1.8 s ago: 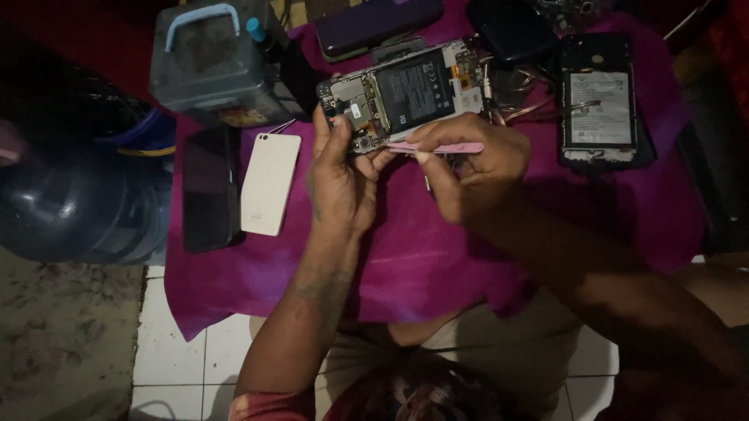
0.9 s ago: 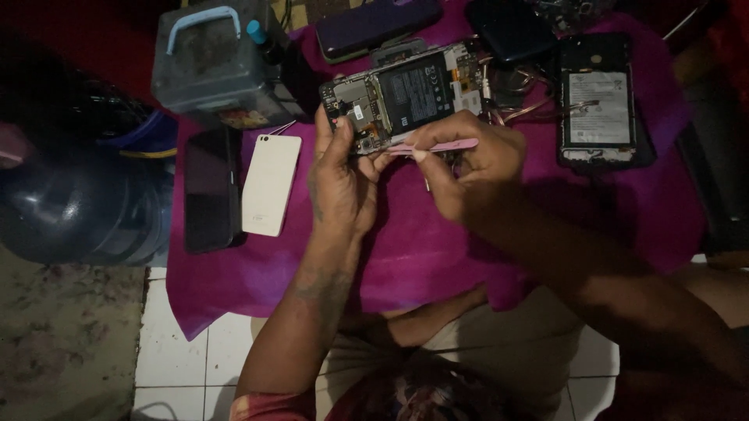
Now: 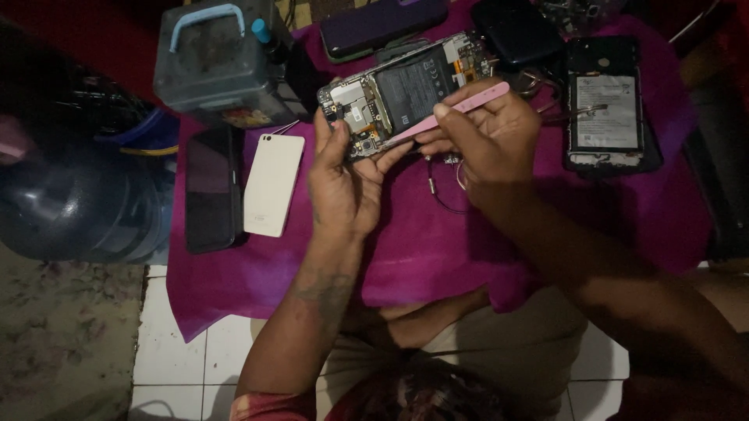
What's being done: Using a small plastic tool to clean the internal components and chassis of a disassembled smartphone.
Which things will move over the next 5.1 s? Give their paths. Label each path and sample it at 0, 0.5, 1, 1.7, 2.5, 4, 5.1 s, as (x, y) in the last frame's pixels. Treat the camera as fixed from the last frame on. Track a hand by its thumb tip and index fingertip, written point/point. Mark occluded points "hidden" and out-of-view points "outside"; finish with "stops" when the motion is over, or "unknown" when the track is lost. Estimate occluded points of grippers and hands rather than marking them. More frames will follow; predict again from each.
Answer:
opened smartphone with black battery and exposed circuit board: (406, 91) (406, 92) (406, 91) (402, 91) (401, 90) (413, 108) (421, 118)
pink tweezers: (447, 112) (444, 114) (444, 114) (441, 113) (442, 114) (512, 104) (439, 178)
right hand: (442, 115)/(449, 106) (439, 118)/(443, 108) (441, 115)/(445, 108) (442, 110)/(444, 100) (441, 111)/(447, 102) (500, 102)/(510, 95) (431, 169)/(424, 179)

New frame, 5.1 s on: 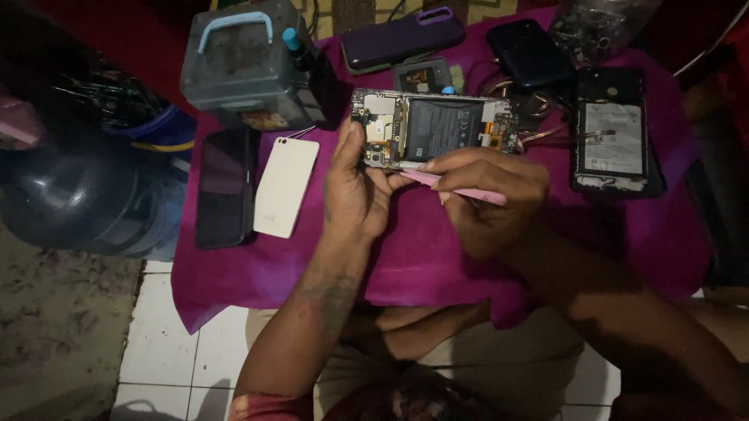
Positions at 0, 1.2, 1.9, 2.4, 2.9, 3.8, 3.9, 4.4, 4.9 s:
opened smartphone with black battery and exposed circuit board: (434, 130) (427, 125) (418, 118) (414, 116) (420, 122) stops
pink tweezers: (451, 186) (450, 168) (446, 154) (439, 151) (435, 156) stops
left hand: (355, 122)/(367, 103) (349, 124)/(358, 104) (345, 125)/(350, 106) (347, 132)/(363, 109) (349, 133)/(362, 106) (352, 132)/(370, 108) stops
right hand: (444, 177)/(436, 186) (439, 172)/(439, 167) (457, 161)/(450, 145) (460, 160)/(438, 138) (463, 163)/(440, 147) (456, 166)/(439, 152) (452, 171)/(436, 154) (454, 165)/(443, 148) (451, 164)/(438, 151)

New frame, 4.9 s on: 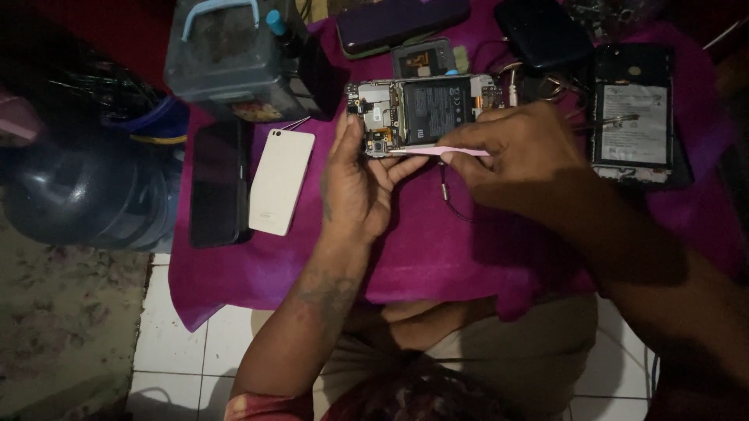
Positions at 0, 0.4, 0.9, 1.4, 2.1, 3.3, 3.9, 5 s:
right hand: (456, 154)/(443, 140) (460, 157)/(445, 140) (463, 161)/(446, 141) (457, 161)/(442, 150) (456, 164)/(443, 158) (456, 157)/(448, 156) (453, 162)/(442, 159) (457, 155)/(449, 154)

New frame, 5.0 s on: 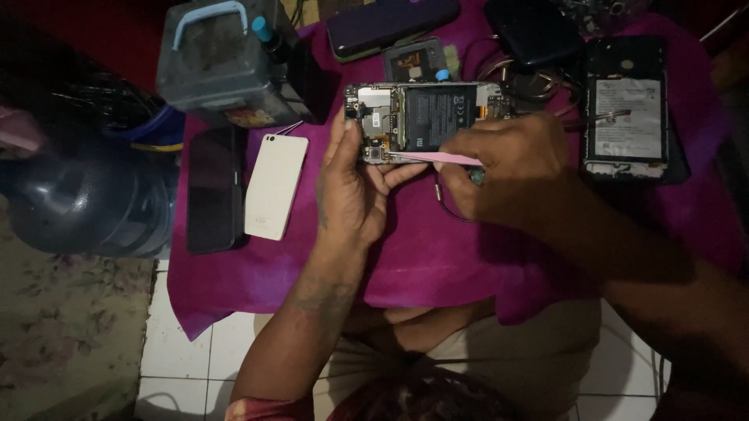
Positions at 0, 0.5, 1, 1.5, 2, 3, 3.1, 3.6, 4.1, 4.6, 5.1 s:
opened smartphone with black battery and exposed circuit board: (427, 123) (430, 124) (427, 121) (427, 120) (429, 122) (445, 165) (446, 167) (445, 172) (444, 180) (440, 186) (437, 197)
pink tweezers: (434, 157) (436, 157) (436, 154) (436, 155) (437, 156) (478, 112) (478, 112) (482, 116) (486, 120) (488, 129) (489, 135)
left hand: (350, 126)/(363, 93) (344, 124)/(366, 98) (343, 126)/(362, 98) (340, 126)/(361, 96) (340, 126)/(365, 98) (364, 129)/(392, 114) (366, 129)/(393, 113) (372, 129)/(398, 115) (373, 132)/(394, 116) (381, 132)/(399, 119) (384, 136)/(401, 119)
right hand: (453, 156)/(444, 155) (451, 160)/(443, 152) (449, 157)/(443, 151) (451, 159)/(443, 151) (450, 159)/(441, 154) (490, 121)/(487, 100) (494, 115)/(486, 100) (499, 123)/(490, 102) (502, 127)/(493, 103) (505, 134)/(494, 120) (505, 142)/(488, 129)

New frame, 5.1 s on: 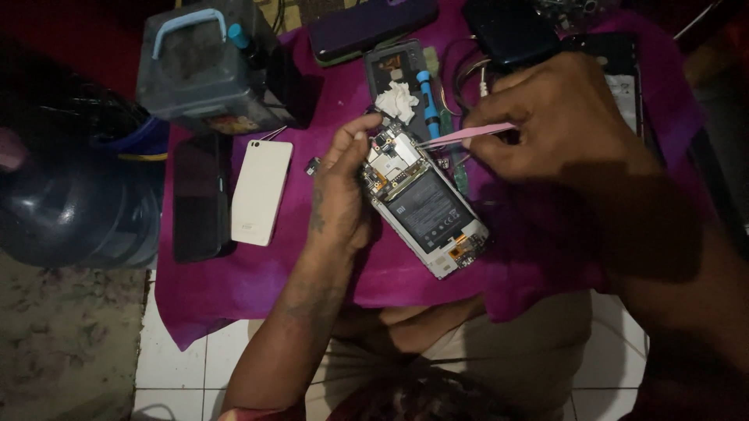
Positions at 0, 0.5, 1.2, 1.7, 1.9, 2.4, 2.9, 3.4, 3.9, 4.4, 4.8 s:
opened smartphone with black battery and exposed circuit board: (421, 198) (423, 195) (424, 193) (449, 146) (464, 136) (451, 113) (438, 128) (439, 123) (438, 123) (439, 143) (439, 146)
pink tweezers: (468, 133) (465, 123) (462, 110) (463, 103) (471, 91) (478, 69) (477, 43) outside (492, 1) (508, 21) (511, 24)
left hand: (365, 139)/(381, 121) (366, 139)/(381, 120) (367, 132)/(381, 114) (382, 73)/(393, 46) (399, 62)/(405, 29) (446, 133)/(427, 74) (430, 144)/(425, 79) (428, 138)/(427, 83) (426, 135)/(423, 72) (429, 147)/(436, 75) (430, 150)/(442, 86)
right hand: (485, 140)/(467, 128) (482, 128)/(471, 109) (479, 118)/(465, 96) (475, 120)/(463, 111) (484, 106)/(471, 111) (471, 93)/(468, 92) (509, 59)/(491, 27) outside outside (540, 15)/outside (543, 19)/outside

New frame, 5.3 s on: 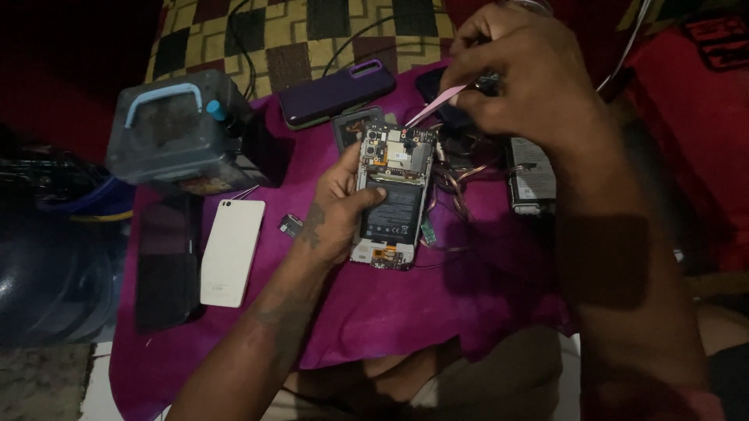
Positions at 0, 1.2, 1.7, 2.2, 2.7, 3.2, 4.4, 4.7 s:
pink tweezers: (438, 103) (450, 109) (452, 110) (452, 107) (451, 110) (453, 106) (411, 113) (406, 110)
left hand: (385, 197)/(389, 144) (385, 200)/(383, 131) (388, 200)/(376, 127) (387, 201)/(366, 117) (387, 203)/(375, 120) (386, 196)/(378, 134) (373, 188)/(358, 125) (372, 188)/(354, 124)
right hand: (460, 99)/(449, 81) (480, 106)/(457, 84) (480, 106)/(458, 89) (479, 104)/(457, 83) (479, 105)/(458, 85) (481, 103)/(462, 79) (408, 135)/(411, 134) (405, 133)/(409, 131)

